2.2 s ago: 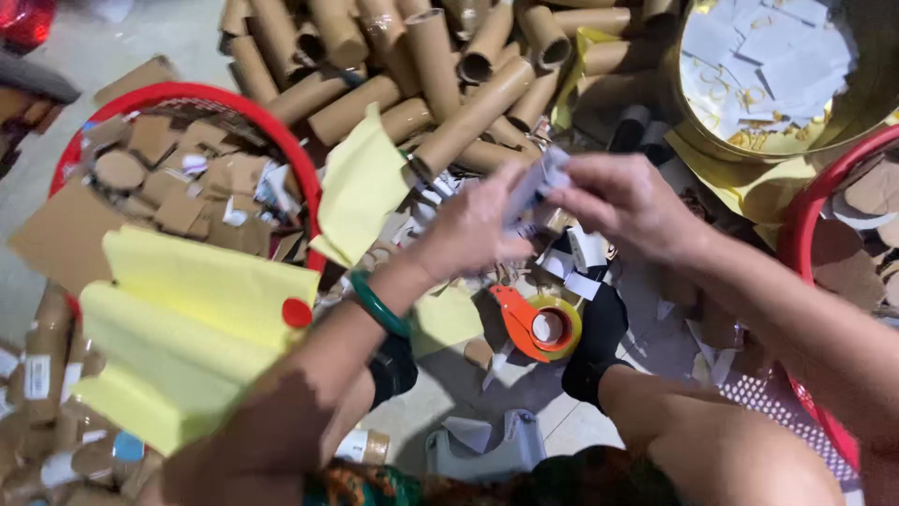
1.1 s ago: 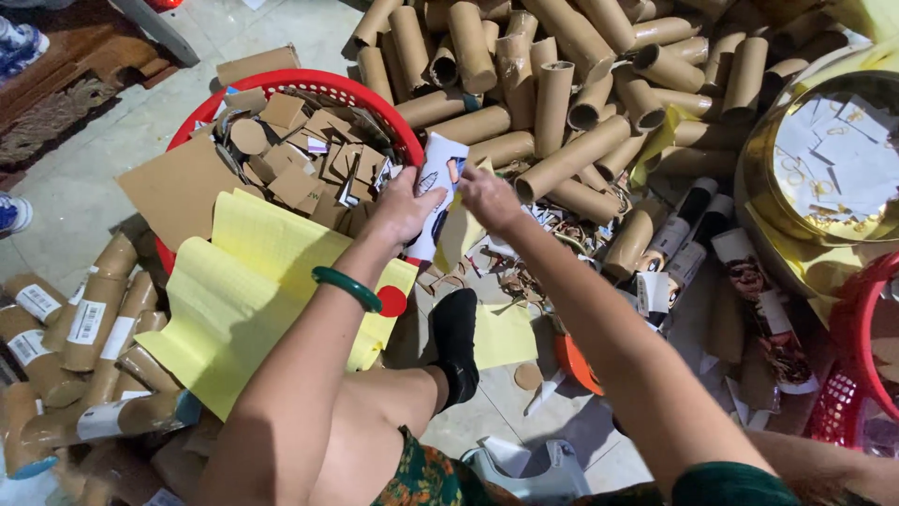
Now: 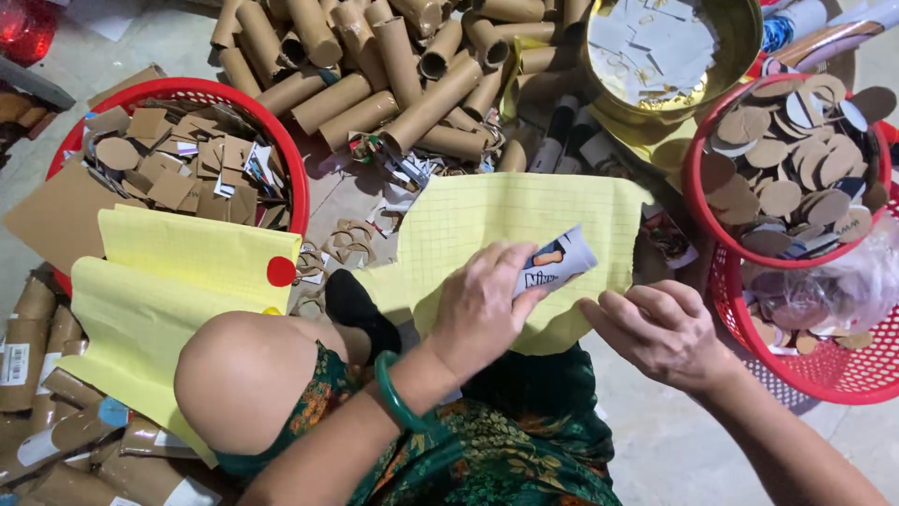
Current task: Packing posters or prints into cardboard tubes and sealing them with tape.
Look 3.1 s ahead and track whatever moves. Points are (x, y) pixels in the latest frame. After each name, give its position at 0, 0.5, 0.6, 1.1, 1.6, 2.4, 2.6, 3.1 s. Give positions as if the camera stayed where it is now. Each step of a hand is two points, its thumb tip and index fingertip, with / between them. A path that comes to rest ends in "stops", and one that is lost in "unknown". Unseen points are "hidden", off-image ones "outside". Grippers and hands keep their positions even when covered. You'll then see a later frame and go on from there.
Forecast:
small rolled white cartoon print: (541, 270) (549, 288) (550, 291) (536, 309) (532, 296) (563, 302) (562, 303) (557, 326)
yellow grid paper sheet: (520, 232) (520, 248) (519, 252) (533, 261) (511, 239) (526, 248) (521, 246) (508, 291)
left hand: (543, 294)/(535, 250) (530, 317)/(546, 268) (539, 328)/(542, 273) (472, 334)/(406, 259) (421, 254)/(405, 223) (531, 317)/(558, 284) (530, 322)/(554, 288) (525, 360)/(543, 330)
right hand: (606, 322)/(585, 299) (597, 350)/(582, 333) (589, 355)/(562, 310) (589, 348)/(589, 335) (589, 328)/(583, 315) (595, 335)/(602, 312) (606, 335)/(606, 313) (619, 336)/(627, 319)

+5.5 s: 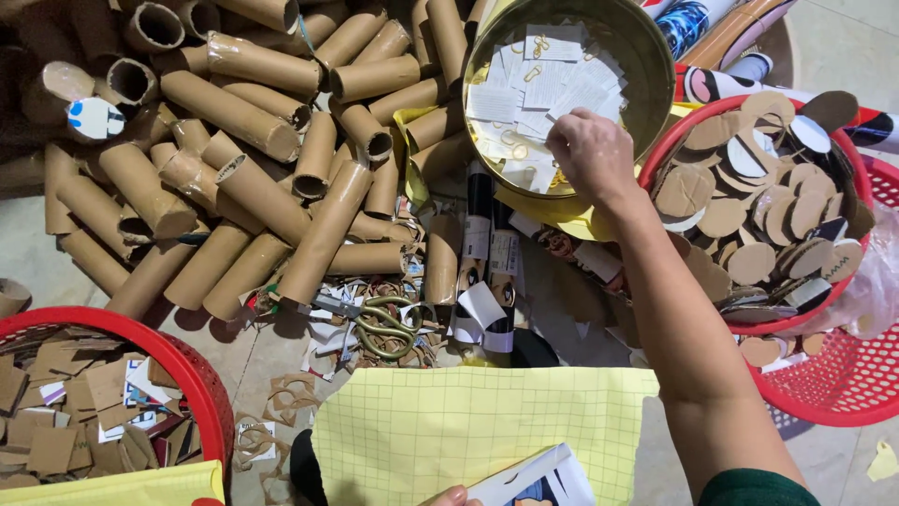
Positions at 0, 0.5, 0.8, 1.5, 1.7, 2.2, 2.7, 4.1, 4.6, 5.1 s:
small rolled white cartoon print: hidden hidden hidden (507, 477) (520, 478) (537, 496) outside hidden hidden hidden
yellow grid paper sheet: hidden hidden hidden (465, 423) (476, 426) (441, 446) (434, 453) (350, 496) (297, 470) (357, 431)
small white paper slip: hidden (551, 129) (558, 126) (573, 127) (540, 129) (486, 443) (479, 464) hidden hidden hidden
right hand: (554, 137)/(557, 144) (572, 134)/(570, 129) (579, 129)/(581, 131) (547, 136)/(588, 125) (558, 152)/(563, 145) (504, 428)/(502, 404) (495, 454)/(493, 434) outside outside/(389, 449) (415, 466)/(393, 428)

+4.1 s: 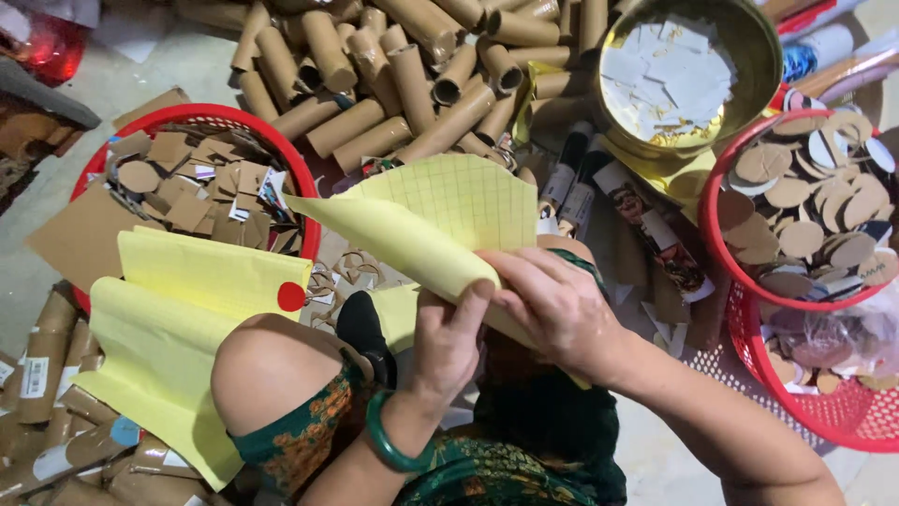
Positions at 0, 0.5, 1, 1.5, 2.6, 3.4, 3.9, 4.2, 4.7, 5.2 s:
yellow grid paper sheet: (442, 246) (397, 235) (443, 233) (450, 243) (370, 205) (373, 149) (388, 148) (390, 138) (453, 137) (471, 200)
short cardboard tube: (522, 179) (522, 179) (522, 179) (522, 179) (522, 179) (522, 179) (484, 192) (484, 150) (495, 135) (501, 143)
left hand: (482, 285)/(486, 280) (432, 236)/(430, 220) (432, 198)/(436, 193) (423, 198)/(441, 207) (387, 198)/(386, 202) (396, 144)/(387, 147) (410, 138)/(397, 140) (416, 132)/(405, 134) (486, 154)/(476, 144) (494, 204)/(480, 180)
right hand: (492, 299)/(489, 253) (459, 314)/(460, 260) (480, 268)/(464, 252) (505, 278)/(469, 233) (476, 238)/(481, 225) (477, 190)/(495, 164) (478, 200)/(500, 177) (470, 198)/(482, 164) (471, 206)/(481, 146) (499, 199)/(497, 128)

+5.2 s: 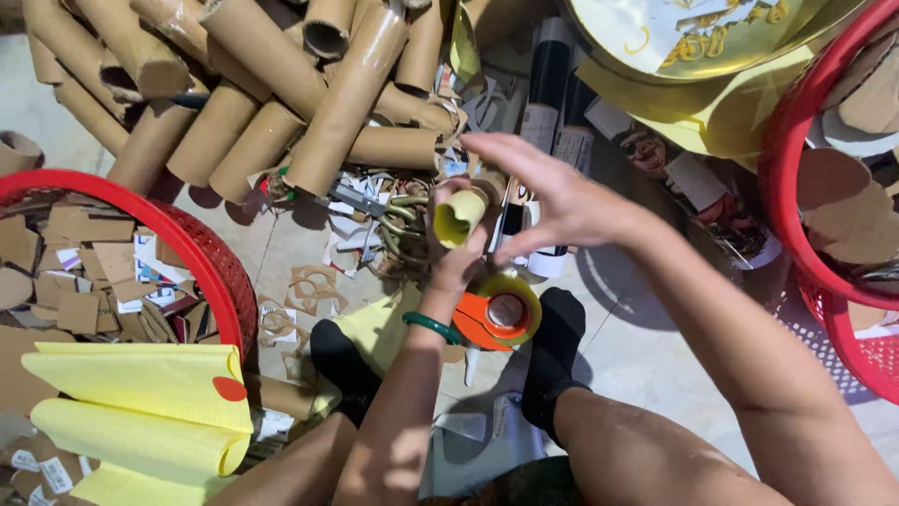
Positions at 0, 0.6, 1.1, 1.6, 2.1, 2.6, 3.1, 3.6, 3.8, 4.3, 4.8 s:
yellow grid paper sheet: (461, 215) (499, 209) (495, 198) (473, 203) hidden hidden hidden hidden hidden hidden hidden
short cardboard tube: (485, 194) (501, 230) (506, 216) (480, 234) (514, 179) stops
white barcode shipping label: hidden hidden hidden hidden (513, 211) (488, 217) (489, 223) (492, 212) (541, 192) (538, 192) (512, 200)
left hand: (495, 213)/(467, 182) (518, 220)/(487, 173) (498, 199)/(495, 172) (456, 195)/(464, 175) (511, 203)/(487, 175) (494, 215)/(481, 176) (496, 221)/(481, 179) (502, 218)/(461, 159) (526, 238)/(512, 209) (519, 236)/(516, 226) (455, 230)/(458, 225)
right hand: (500, 252)/(473, 139) (508, 197)/(500, 176) (505, 187)/(510, 162) (550, 228)/(523, 198) (549, 210)/(529, 200) (547, 210)/(539, 211) (546, 223)/(543, 226) (550, 225)/(548, 228) (548, 222)/(544, 224) (534, 234)/(543, 225) (563, 187)/(572, 174)

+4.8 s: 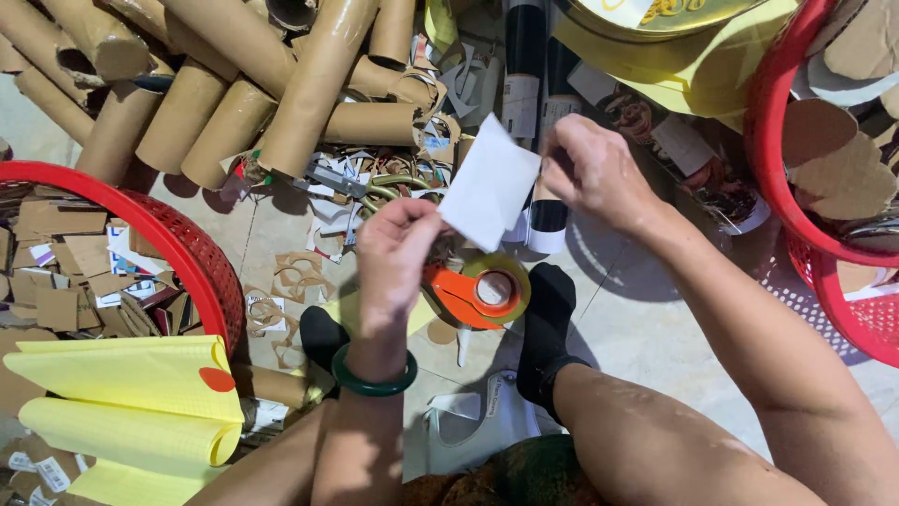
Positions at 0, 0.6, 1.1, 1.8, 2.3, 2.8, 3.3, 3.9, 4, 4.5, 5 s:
yellow grid paper sheet: hidden hidden hidden hidden (471, 153) (420, 195) (475, 239) (479, 234) (467, 224) (488, 229) (488, 229)
short cardboard tube: (475, 162) (475, 162) (475, 162) (476, 193) (482, 216) (434, 212) (472, 235) (479, 225) (469, 214) (489, 211) (489, 211)
white barcode shipping label: (490, 183) (454, 196) (486, 200) (497, 197) (484, 226) (447, 228) hidden hidden hidden hidden hidden
black rolled poster with label: (521, 107) (521, 107) (521, 107) (521, 107) (521, 107) (521, 107) (526, 113) (545, 111) stops
black rolled poster with label: (559, 117) (559, 117) (559, 117) (559, 117) (559, 117) (559, 117) (582, 133) (597, 128) stops
left hand: (434, 217)/(436, 211) (469, 215)/(471, 206) (542, 271)/(541, 253) (492, 238)/(454, 197) (499, 228)/(496, 203) (465, 230)/(456, 210) (492, 254)/(472, 216) (486, 238)/(466, 199) (483, 237)/(463, 197) (520, 257)/(458, 180) (714, 283)/(754, 207)
right hand: (544, 167)/(553, 153) (511, 199)/(500, 185) (511, 199)/(504, 185) (512, 200)/(515, 183) (484, 210)/(479, 167) (481, 204)/(472, 187) (534, 210)/(525, 195) (528, 205)/(520, 195) (531, 206)/(524, 195) (620, 183)/(627, 157) (868, 102)/outside

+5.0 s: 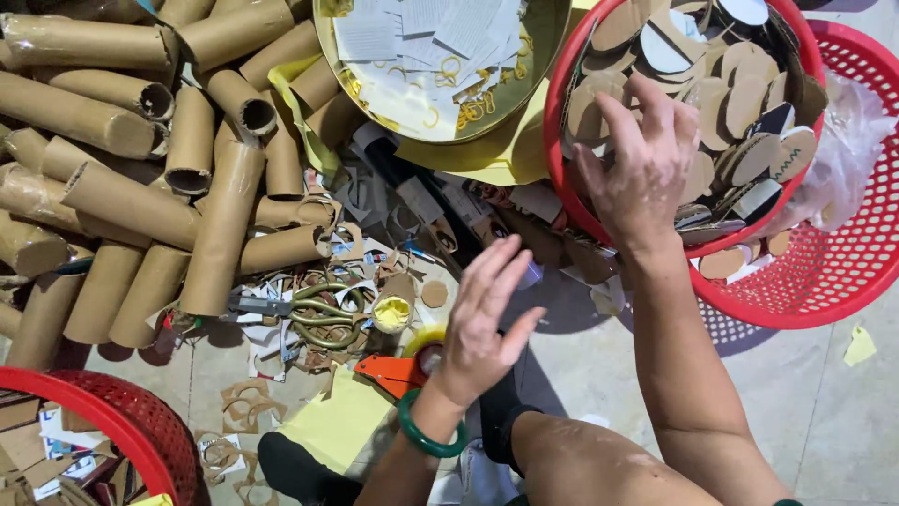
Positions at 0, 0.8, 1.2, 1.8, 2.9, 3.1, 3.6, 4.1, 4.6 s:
round cardboard disc: hidden (518, 149) (370, 309) (371, 329) (390, 308) stops
orange tape dispenser: (407, 365) (407, 365) (407, 365) (407, 363) (464, 354) (471, 340) (449, 338) (516, 312) (502, 296)
left hand: (536, 311)/(521, 252) (462, 273)/(438, 223) (362, 317)/(359, 308) (361, 340)/(358, 334) (381, 317)/(376, 315) (382, 317)/(376, 316) (379, 327)/(397, 317) (351, 319)/(359, 314) (330, 312)/(337, 309)
right hand: (588, 152)/(604, 104) (538, 159)/(540, 150) (388, 304)/(384, 290) (421, 403)/(380, 360) (496, 374)/(454, 333) (507, 361)/(463, 320) (500, 367)/(450, 312) (549, 334)/(501, 288) (523, 328)/(485, 276)

